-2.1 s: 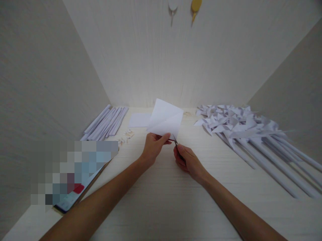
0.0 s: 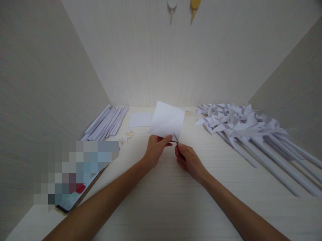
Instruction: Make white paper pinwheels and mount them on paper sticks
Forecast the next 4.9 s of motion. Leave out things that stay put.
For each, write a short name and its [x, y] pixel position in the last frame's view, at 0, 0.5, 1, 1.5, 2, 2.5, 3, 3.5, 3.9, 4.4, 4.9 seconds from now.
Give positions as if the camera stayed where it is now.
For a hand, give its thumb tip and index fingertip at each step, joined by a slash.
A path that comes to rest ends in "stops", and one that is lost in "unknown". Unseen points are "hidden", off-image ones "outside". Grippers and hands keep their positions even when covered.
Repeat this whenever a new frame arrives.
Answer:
creased white paper square: [167, 120] [169, 122] [168, 122] [171, 123] [171, 124] [171, 124] [173, 126] stops
left hand: [175, 136]/[174, 137] [176, 138]/[175, 140] [176, 138]/[175, 139] [178, 140]/[176, 143] [178, 140]/[175, 143] [175, 136]/[171, 138] [177, 139]/[174, 140] stops

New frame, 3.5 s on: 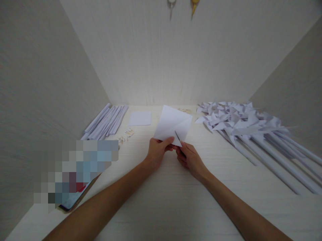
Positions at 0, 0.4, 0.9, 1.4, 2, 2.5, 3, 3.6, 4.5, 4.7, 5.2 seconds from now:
creased white paper square: [173, 125] [172, 125] [173, 125] [173, 126] [162, 120] [172, 126] [170, 130] [167, 128] [159, 120] [157, 118] [160, 115]
small thread snips: [181, 144] [181, 144] [181, 144] [181, 144] [185, 140] [191, 140] [188, 139] [188, 139] [195, 135] [184, 142] [178, 146]
left hand: [177, 138]/[174, 141] [176, 138]/[174, 141] [177, 139]/[175, 139] [177, 139]/[175, 140] [167, 132]/[164, 133] [175, 139]/[172, 138] [166, 135]/[164, 135] [164, 135]/[164, 135] [162, 130]/[159, 139] [164, 129]/[164, 134] [167, 127]/[167, 133]
right hand: [177, 140]/[179, 152] [177, 140]/[180, 154] [177, 139]/[180, 153] [177, 140]/[179, 153] [180, 140]/[179, 146] [178, 140]/[183, 147] [179, 140]/[183, 148] [180, 140]/[180, 146] [188, 135]/[185, 141] [183, 136]/[176, 145] [177, 141]/[174, 152]

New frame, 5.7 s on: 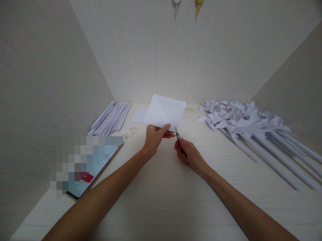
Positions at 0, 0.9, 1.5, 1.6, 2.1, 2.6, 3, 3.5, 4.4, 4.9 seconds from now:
creased white paper square: [165, 112] [167, 113] [168, 113] [168, 113] [167, 114] [173, 119] [173, 119] [175, 122] [175, 123] [163, 110]
left hand: [172, 125]/[172, 131] [173, 126]/[173, 133] [173, 126]/[173, 133] [173, 126]/[173, 133] [173, 127]/[173, 135] [177, 132]/[178, 140] [177, 132]/[177, 140] [179, 135]/[178, 144] [170, 124]/[165, 129] [160, 118]/[160, 121]

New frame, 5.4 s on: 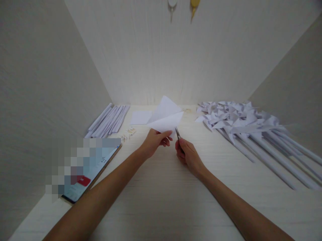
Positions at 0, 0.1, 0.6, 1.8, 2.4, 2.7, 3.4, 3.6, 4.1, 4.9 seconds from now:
left hand: [173, 132]/[171, 137] [172, 130]/[170, 137] [172, 128]/[172, 132] [174, 131]/[174, 132] [174, 132]/[174, 133] [175, 131]/[173, 133] [175, 132]/[174, 133] [175, 131]/[174, 133] [177, 135]/[175, 135] [179, 139]/[177, 137]

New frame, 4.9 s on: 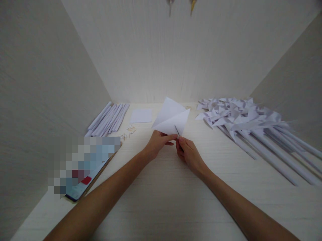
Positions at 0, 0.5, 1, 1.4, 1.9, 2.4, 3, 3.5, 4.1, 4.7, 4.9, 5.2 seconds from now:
creased white paper square: [171, 118] [170, 119] [172, 120] [171, 120] [174, 122] [175, 123] [175, 122] [174, 122] [174, 122] [161, 112] [157, 114] [160, 112]
left hand: [180, 136]/[177, 135] [172, 128]/[170, 125] [169, 125]/[167, 125] [169, 125]/[166, 126] [171, 127]/[169, 127] [172, 128]/[170, 130] [172, 129]/[169, 129] [171, 128]/[169, 128] [171, 128]/[169, 128] [160, 117]/[158, 127] [164, 122]/[164, 125] [166, 122]/[163, 129]

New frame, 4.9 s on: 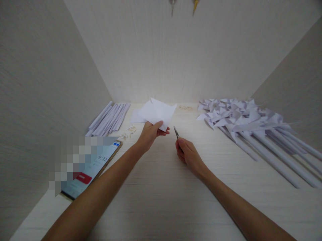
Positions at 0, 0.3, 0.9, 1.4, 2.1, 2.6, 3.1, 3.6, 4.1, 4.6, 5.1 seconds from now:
creased white paper square: [157, 114] [161, 112] [163, 111] [165, 114] [163, 114] stops
left hand: [164, 122]/[165, 126] [167, 123]/[164, 130] [169, 124]/[170, 129] [171, 125]/[170, 134] [170, 131]/[171, 139] [170, 130]/[170, 137] [170, 131]/[171, 138] [169, 132]/[168, 139] stops

